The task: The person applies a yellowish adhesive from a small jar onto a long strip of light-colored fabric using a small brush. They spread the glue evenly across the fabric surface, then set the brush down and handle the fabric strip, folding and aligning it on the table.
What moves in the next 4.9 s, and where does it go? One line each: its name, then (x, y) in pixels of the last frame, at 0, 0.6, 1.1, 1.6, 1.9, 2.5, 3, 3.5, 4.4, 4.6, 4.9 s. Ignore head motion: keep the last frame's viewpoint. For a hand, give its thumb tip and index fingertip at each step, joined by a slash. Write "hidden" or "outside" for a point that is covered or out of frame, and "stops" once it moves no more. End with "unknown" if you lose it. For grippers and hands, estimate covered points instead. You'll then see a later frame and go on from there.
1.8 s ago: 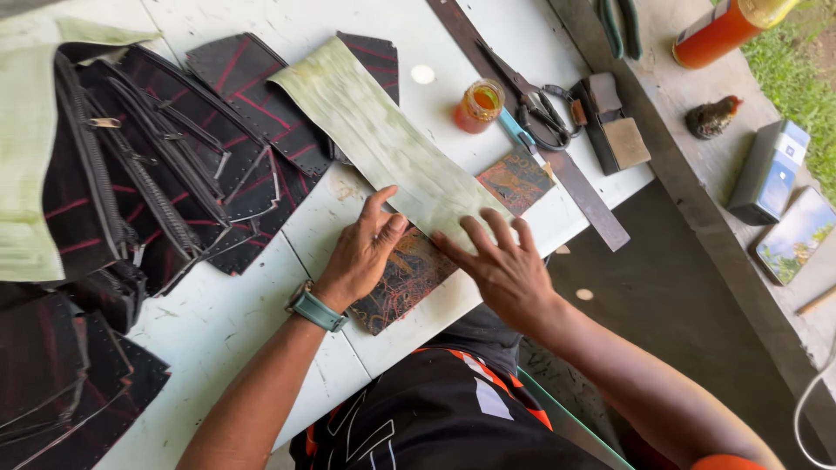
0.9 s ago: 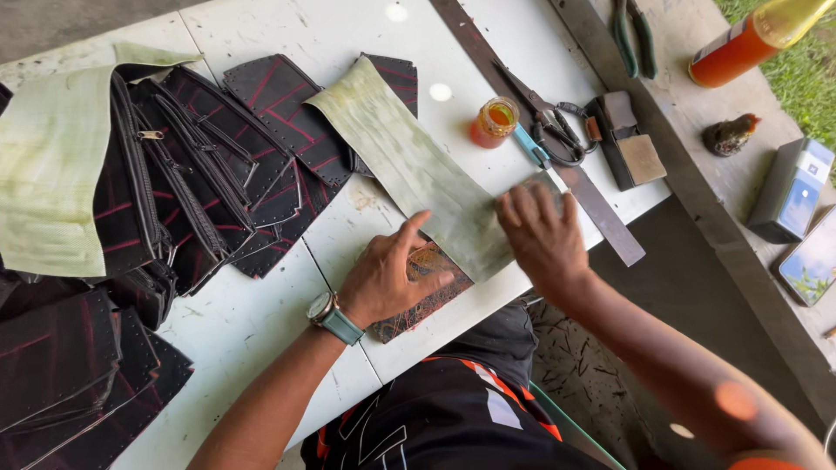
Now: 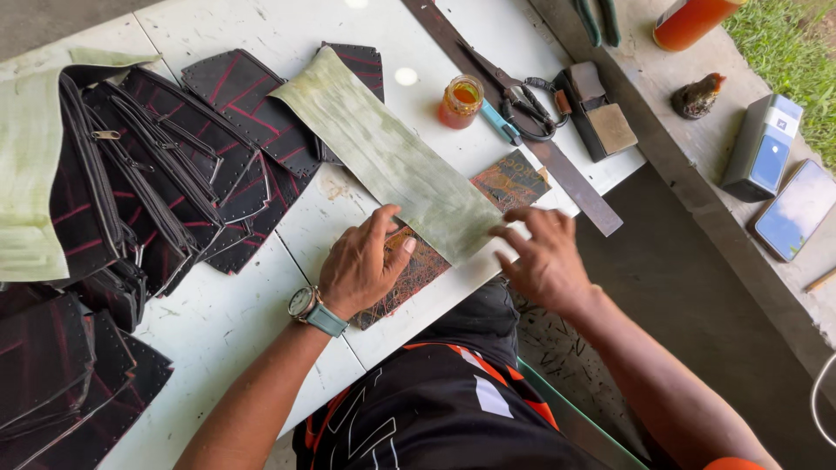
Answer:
pale green glue-streaked fabric strip: (385, 157) (412, 180) (434, 190) (432, 174) (432, 174) (432, 174) (424, 168) (412, 171) (422, 175) (422, 179) (412, 181)
left hand: (411, 244)/(396, 210) (407, 244)/(391, 211) (400, 239)/(385, 209) (382, 199)/(360, 176) (371, 197)/(360, 181) (363, 198)/(354, 180) (371, 192)/(358, 178) (369, 194)/(354, 179) (364, 170)/(336, 147) (356, 156)/(324, 130) (334, 117)/(302, 103)
right hand: (500, 253)/(491, 230) (510, 269)/(494, 239) (536, 303)/(549, 247) (518, 115)/(483, 104) (490, 101)/(459, 97) (551, 227)/(519, 148) (496, 276)/(477, 196) (481, 265)/(470, 195) (480, 254)/(456, 216) (500, 228)/(477, 191) (500, 233)/(467, 196)

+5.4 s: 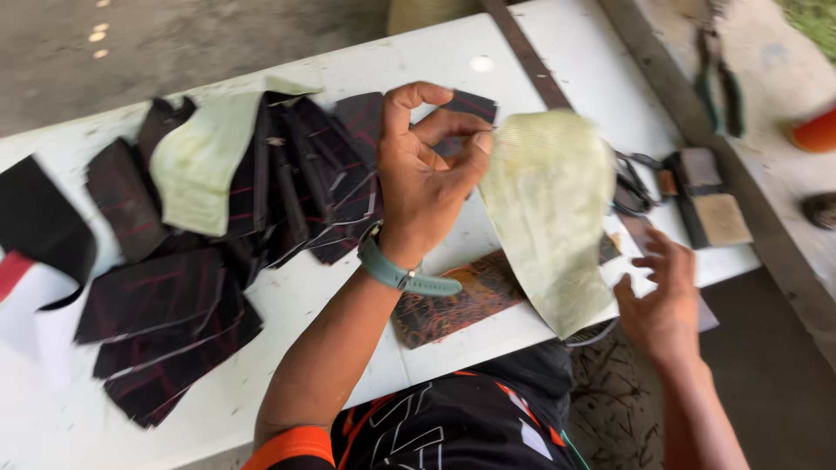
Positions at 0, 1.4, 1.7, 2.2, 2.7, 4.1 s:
pale green glue-streaked fabric strip: (549, 215) (175, 293) (149, 307) (198, 290) (276, 264) (276, 264)
small glass jar of amber glue: (565, 157) (565, 157) (565, 157) (565, 157) (565, 157) (658, 107)
left hand: (478, 144)/(440, 101) (124, 211)/(106, 209) (119, 250)/(106, 251) unknown
right hand: (621, 277)/(648, 227) (609, 286)/(630, 230) (615, 287)/(631, 230) (619, 289)/(645, 235) (662, 305)/(728, 232) (706, 308)/(738, 243)

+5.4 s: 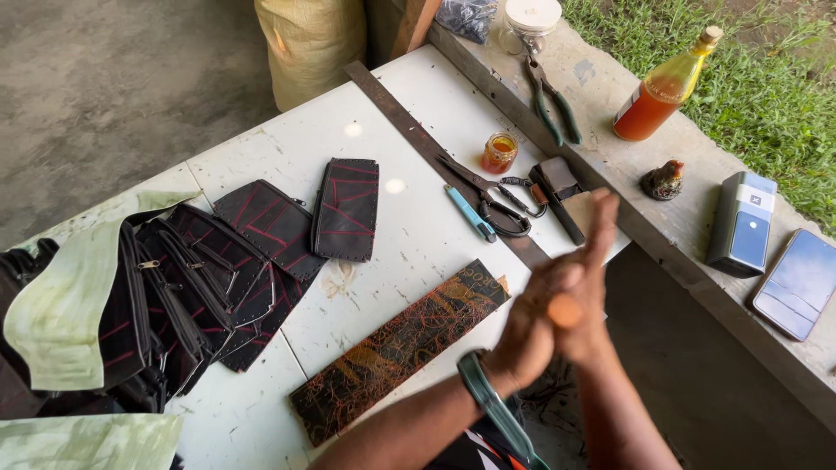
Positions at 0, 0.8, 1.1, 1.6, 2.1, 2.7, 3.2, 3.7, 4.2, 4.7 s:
small glass jar of amber glue: (498, 154) (498, 154) (498, 154) (498, 154) (498, 154) (501, 144) (478, 153) (483, 188) (459, 257) (580, 219)
dark glue-crusted jar lid: (662, 181) (662, 181) (662, 181) (662, 181) (662, 181) (526, 128) (502, 134) (497, 166) (453, 220) (583, 205)
left hand: (556, 288)/(572, 252) (424, 238)/(438, 202) (334, 232)/(349, 191) (387, 265)/(413, 229) (410, 231)/(392, 205) (514, 176)/(488, 136) (488, 192)/(489, 170) (501, 211)/(478, 165) (461, 261)/(470, 207) (544, 269)/(503, 169)
right hand: (558, 277)/(601, 197) (417, 292)/(443, 206) (350, 334)/(371, 238) (401, 280)/(409, 224) (562, 213)/(590, 167) (515, 152)/(542, 98) (489, 173)/(492, 105) (479, 190)/(499, 139) (489, 224)/(471, 199) (539, 213)/(608, 171)

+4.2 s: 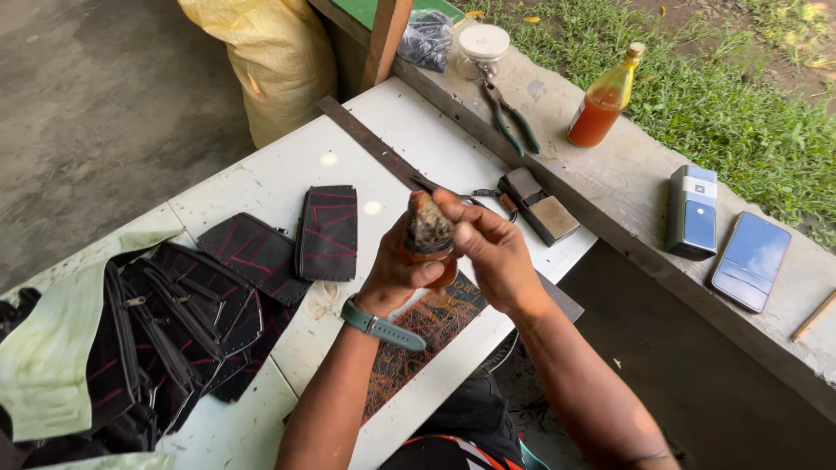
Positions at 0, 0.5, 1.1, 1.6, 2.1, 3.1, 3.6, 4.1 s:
pale yellow-green fabric strip: (55, 333) (55, 333) (55, 333) (55, 333) (55, 333) (55, 333) (55, 333) (41, 356)
small glass jar of amber glue: (434, 261) (544, 222) (619, 160) (591, 181) stops
dark glue-crusted jar lid: (427, 227) (549, 209) (628, 144) (609, 163) stops
dark board with orange pattern: (405, 346) (405, 346) (405, 346) (405, 346) (405, 346) (338, 395) (304, 430) (304, 430)
left hand: (440, 268)/(446, 217) (522, 272)/(474, 180) (491, 281)/(465, 229) (374, 242)/(382, 203) (247, 324)/(262, 257) (342, 462)/(317, 405) (204, 466)/(118, 423) (45, 341)/(31, 344)
right hand: (462, 230)/(445, 209) (513, 220)/(573, 176) (590, 166)/(665, 139) (399, 366)/(392, 288) (274, 381)/(269, 285) (449, 335)/(453, 278) (384, 347)/(379, 287) (350, 375)/(346, 304)

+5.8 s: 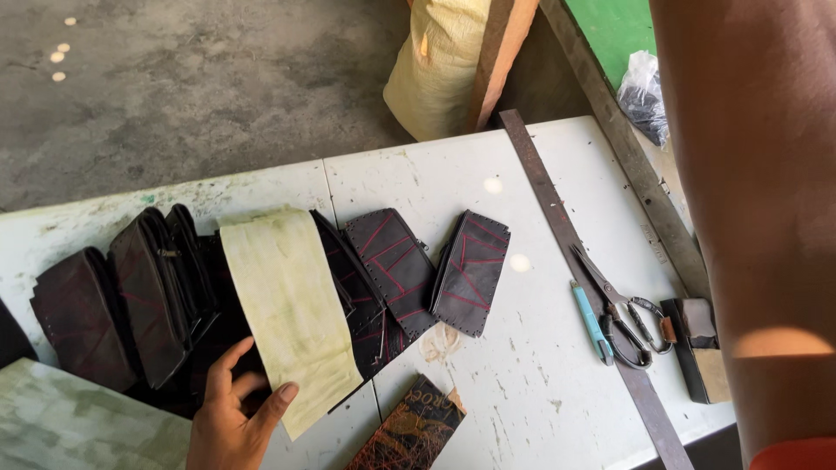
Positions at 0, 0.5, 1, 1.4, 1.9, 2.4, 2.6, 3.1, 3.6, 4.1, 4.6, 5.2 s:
black wallet with red lines: (470, 273) (470, 273) (441, 264) (401, 272) stops
long wooden beam: hidden hidden (702, 369) (565, 369) (531, 325) (543, 344) (538, 343) (571, 346) (556, 338) (549, 348) (533, 347) (531, 343)
left hand: (294, 381)/(242, 344) (466, 358)/(439, 297) (448, 309)/(455, 253) (503, 393)/(512, 324) (528, 440)/(550, 364) (569, 449)/(567, 377) (583, 441)/(576, 378) (562, 427)/(569, 366) (583, 394)/(565, 330) (560, 402)/(549, 339) (559, 449)/(552, 379) (526, 317)/(496, 275)

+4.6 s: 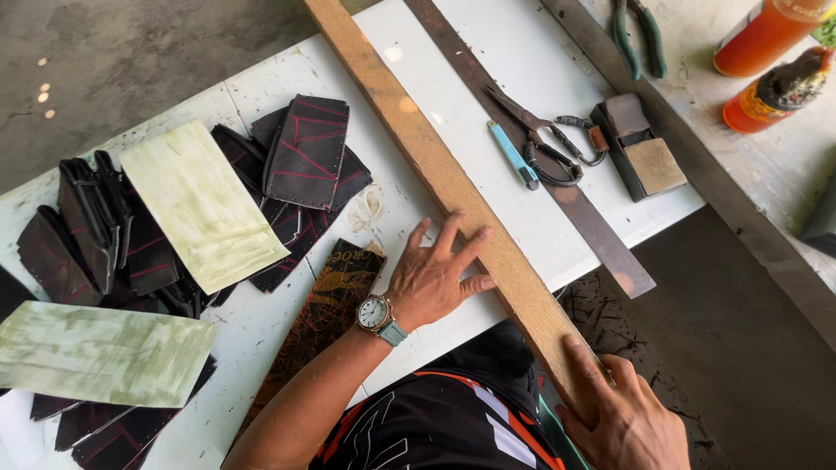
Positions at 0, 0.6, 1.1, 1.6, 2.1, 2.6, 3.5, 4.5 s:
pale yellow-green fabric strip: (204, 205) (204, 205) (204, 205) (181, 216) (391, 284) (419, 248) (435, 194) (431, 197)
long wooden beam: (451, 196) (463, 200) (433, 166) stops
left hand: (486, 278)/(480, 223) (444, 172)/(416, 146) (341, 298)/(402, 267) (197, 316)/(241, 285) (321, 216)/(328, 196) (333, 144)/(345, 136) (364, 92)/(361, 84) (377, 80)/(337, 55)
right hand: (559, 411)/(575, 336) (523, 401)/(566, 332) (376, 300)/(382, 205) (238, 289)/(184, 255) (432, 417)/(404, 371) (487, 393)/(465, 360) (474, 326)/(457, 296) (473, 338)/(462, 307)

